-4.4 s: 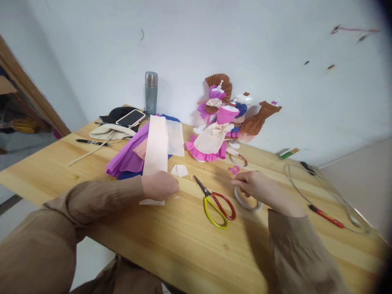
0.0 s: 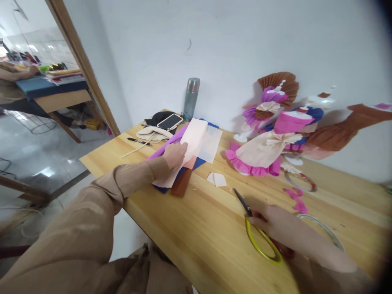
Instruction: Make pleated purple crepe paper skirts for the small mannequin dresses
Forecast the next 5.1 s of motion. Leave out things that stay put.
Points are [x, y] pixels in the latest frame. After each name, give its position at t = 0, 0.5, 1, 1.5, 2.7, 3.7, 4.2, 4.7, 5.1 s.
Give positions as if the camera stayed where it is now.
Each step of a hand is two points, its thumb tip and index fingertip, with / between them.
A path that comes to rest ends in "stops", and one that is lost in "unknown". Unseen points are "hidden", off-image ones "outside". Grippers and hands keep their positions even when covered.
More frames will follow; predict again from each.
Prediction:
purple crepe paper sheet: [168, 143] [168, 143] [178, 142] [176, 139] [190, 173] [184, 171] [242, 171] [249, 216] [253, 246]
long cream paper strip: [187, 147] [196, 150] [188, 159] [188, 159] [188, 159] [188, 159] [188, 159] [192, 153] [187, 148]
left hand: [183, 154]/[183, 149] [194, 158]/[198, 156] [178, 141]/[173, 136] [170, 123]/[170, 123] [174, 155]/[178, 157] [178, 145]/[181, 141] [183, 178]/[191, 176] [195, 188]/[194, 182] [180, 161]/[178, 165]

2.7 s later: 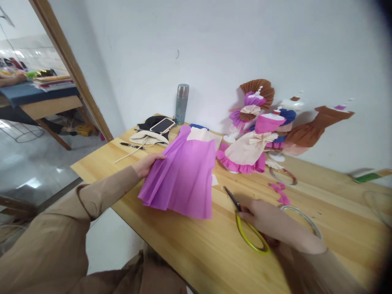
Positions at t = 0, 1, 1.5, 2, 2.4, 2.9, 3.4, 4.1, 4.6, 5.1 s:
purple crepe paper sheet: [181, 173] [173, 172] [219, 167] [229, 204] [236, 234] [229, 234] [232, 235] [235, 239] [227, 219] [220, 210]
long cream paper strip: [198, 135] [198, 135] [198, 135] [184, 155] [179, 150] [181, 151] [181, 151] [179, 149] [191, 135] [191, 135]
small folded cream paper piece: [214, 180] [214, 180] [214, 180] [214, 180] [214, 180] [216, 194] [216, 194] [216, 194] [216, 194] hidden
left hand: [166, 158]/[170, 160] [170, 148]/[172, 145] [174, 179]/[183, 177] [188, 189]/[187, 184] [173, 164]/[172, 168] [207, 192]/[218, 190] [208, 179]/[219, 173] [180, 177]/[180, 179] [173, 182]/[171, 187] [190, 212]/[196, 193]

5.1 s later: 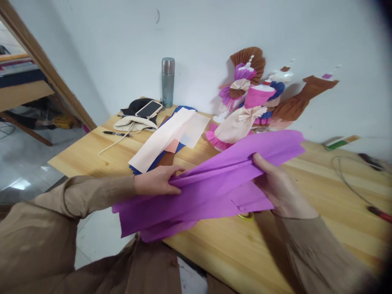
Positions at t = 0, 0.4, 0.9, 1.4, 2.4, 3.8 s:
purple crepe paper sheet: [208, 189] [208, 167] [174, 173] [174, 181] [170, 177] [170, 176]
scissors with red and yellow handles: [245, 215] [245, 215] [245, 215] [245, 215] [245, 215] [244, 191]
left hand: [181, 195]/[187, 176] [168, 163]/[166, 161] [159, 143]/[160, 148] [165, 179]/[159, 173] [157, 136]/[159, 135] [201, 195]/[202, 175]

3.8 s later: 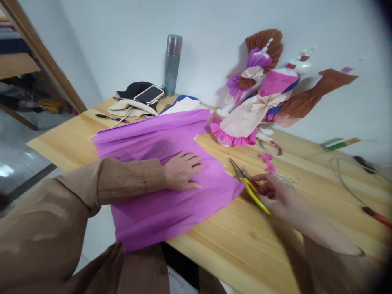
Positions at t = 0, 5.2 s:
left hand: [201, 189]/[203, 167] [200, 223]/[219, 212]

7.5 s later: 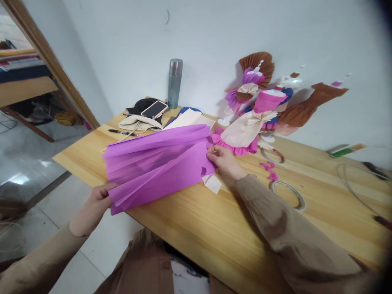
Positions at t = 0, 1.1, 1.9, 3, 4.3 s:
purple crepe paper sheet: [160, 166] [160, 165] [161, 166] [158, 161] [156, 159]
scissors with red and yellow handles: hidden [257, 190] [257, 190] hidden [262, 199]
left hand: [130, 195]/[126, 199] [132, 198]/[132, 191] [130, 192]/[129, 186] [150, 221]/[150, 187] [189, 183]/[185, 179]
right hand: [203, 154]/[208, 155] [210, 170]/[208, 170] [209, 160]/[208, 160] [201, 174]/[191, 162] [260, 206]/[264, 194]

